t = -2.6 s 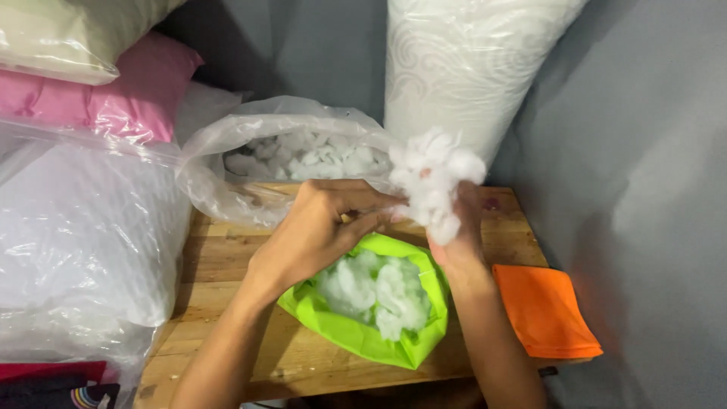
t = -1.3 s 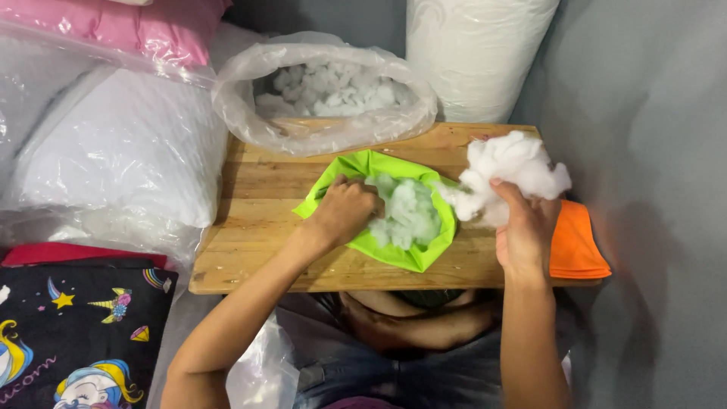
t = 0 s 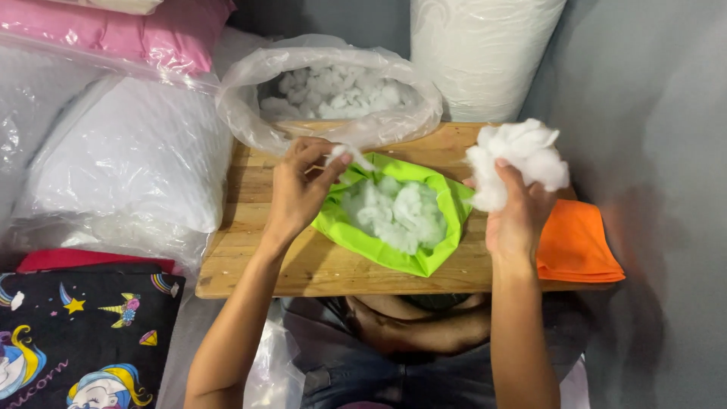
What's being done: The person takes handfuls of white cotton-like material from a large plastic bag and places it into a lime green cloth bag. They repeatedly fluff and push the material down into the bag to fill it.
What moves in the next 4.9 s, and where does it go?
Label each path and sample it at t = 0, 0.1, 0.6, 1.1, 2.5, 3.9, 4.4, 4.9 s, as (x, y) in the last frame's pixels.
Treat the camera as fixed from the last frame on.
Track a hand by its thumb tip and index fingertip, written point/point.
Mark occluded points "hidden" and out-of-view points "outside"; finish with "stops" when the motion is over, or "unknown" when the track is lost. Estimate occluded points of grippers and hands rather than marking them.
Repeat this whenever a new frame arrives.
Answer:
handful of white stuffing: (517, 161) (520, 166) (488, 170) (426, 191) (464, 186) (463, 194) (461, 197) (438, 189)
left hand: (349, 159)/(346, 154) (373, 180)/(371, 164) (400, 201)/(395, 192) (413, 194)/(402, 135) (368, 187)/(370, 179) (388, 178)/(390, 157) (369, 176)/(370, 175) (373, 194)/(374, 192)
right hand: (488, 152)/(523, 146) (492, 156)/(527, 150) (458, 169)/(492, 152) (413, 195)/(422, 173) (467, 194)/(469, 183) (470, 206)/(472, 194) (466, 209)/(466, 195) (449, 188)/(440, 174)

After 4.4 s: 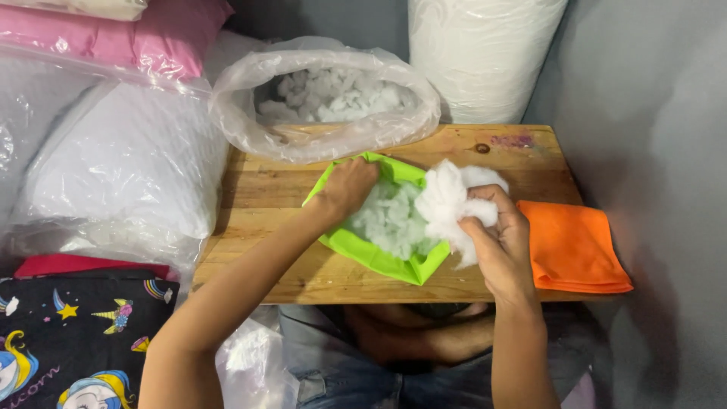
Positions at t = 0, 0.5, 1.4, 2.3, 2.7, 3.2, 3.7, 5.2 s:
handful of white stuffing: (457, 204) (433, 197) (468, 206) (417, 201) (463, 210) (435, 203) (435, 202) (480, 210)
left hand: (367, 180)/(368, 179) (369, 200)/(371, 197) (352, 200)/(357, 193) (374, 179)/(376, 169) (379, 212)/(380, 206) (422, 250)/(416, 186) (380, 196)/(376, 178) (400, 195)/(394, 170)
right hand: (461, 217)/(461, 203) (443, 195)/(435, 180) (475, 209)/(463, 190) (405, 222)/(411, 203) (448, 207)/(458, 193) (426, 198)/(437, 183) (432, 201)/(438, 189) (470, 213)/(482, 195)

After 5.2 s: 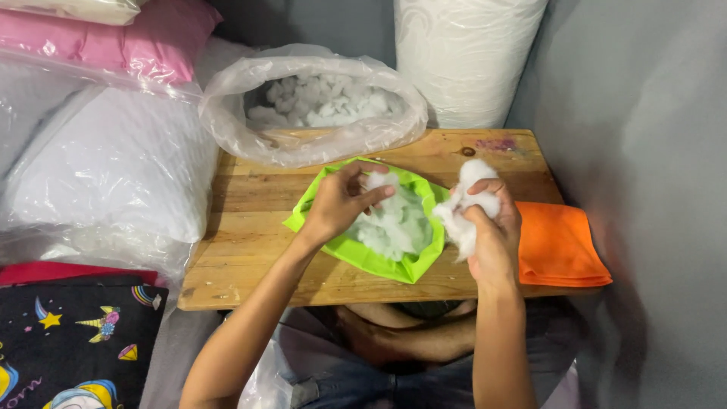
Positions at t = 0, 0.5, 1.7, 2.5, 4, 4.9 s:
handful of white stuffing: (468, 207) (471, 207) (414, 208) (444, 229) (393, 197) (356, 179)
left hand: (391, 195)/(385, 171) (420, 225)/(414, 218) (389, 170)/(378, 161) (355, 155)/(352, 152) (384, 203)/(380, 179) (353, 173)/(346, 155)
right hand: (459, 211)/(469, 193) (463, 212)/(475, 195) (407, 214)/(411, 199) (425, 221)/(429, 217) (405, 192)/(408, 183) (422, 212)/(405, 200)

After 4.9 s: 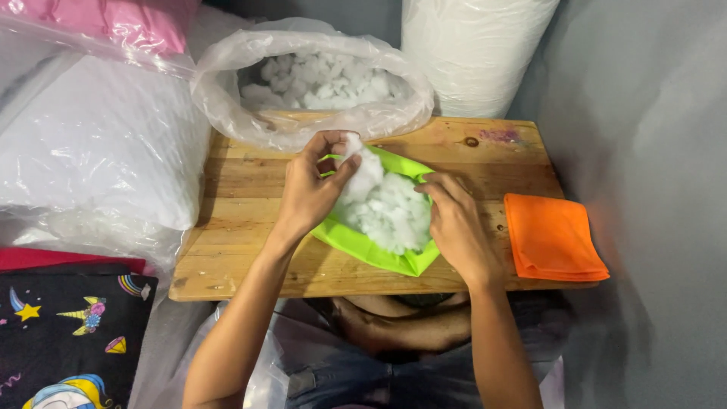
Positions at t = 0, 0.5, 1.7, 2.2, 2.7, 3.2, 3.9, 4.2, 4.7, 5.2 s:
handful of white stuffing: (361, 168) (387, 185) hidden hidden hidden hidden hidden hidden hidden hidden
left hand: (359, 162)/(351, 142) (385, 183)/(379, 158) (349, 266)/(348, 283) (340, 264)/(342, 283) (337, 259)/(329, 284) (324, 205)/(302, 216) (314, 205)/(299, 219) (308, 203)/(296, 218) (286, 203)/(284, 219) (278, 208)/(278, 224)
right hand: (428, 205)/(410, 191) (420, 202)/(423, 180) (402, 249)/(396, 242) (369, 241)/(355, 239) (353, 226)/(347, 209) (332, 221)/(329, 219) (337, 239)/(312, 221) (344, 241)/(337, 225) (389, 206)/(393, 189) (422, 209)/(412, 195)

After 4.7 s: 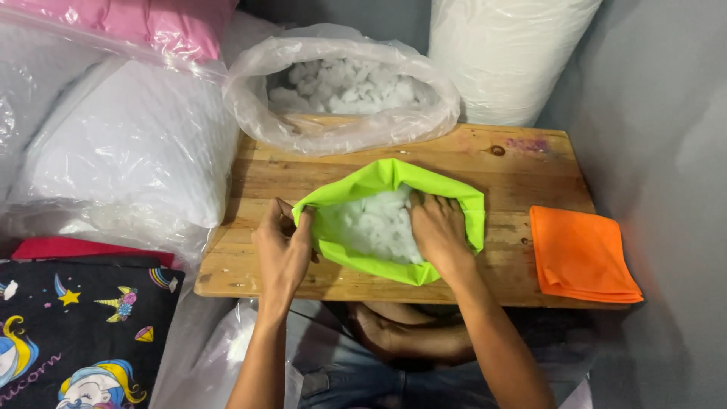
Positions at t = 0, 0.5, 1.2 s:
left hand: (309, 211)/(306, 226) (301, 215)/(300, 230) (434, 228)/(444, 220)
right hand: (411, 216)/(415, 198) (444, 221)/(434, 205) (465, 208)/(471, 209)

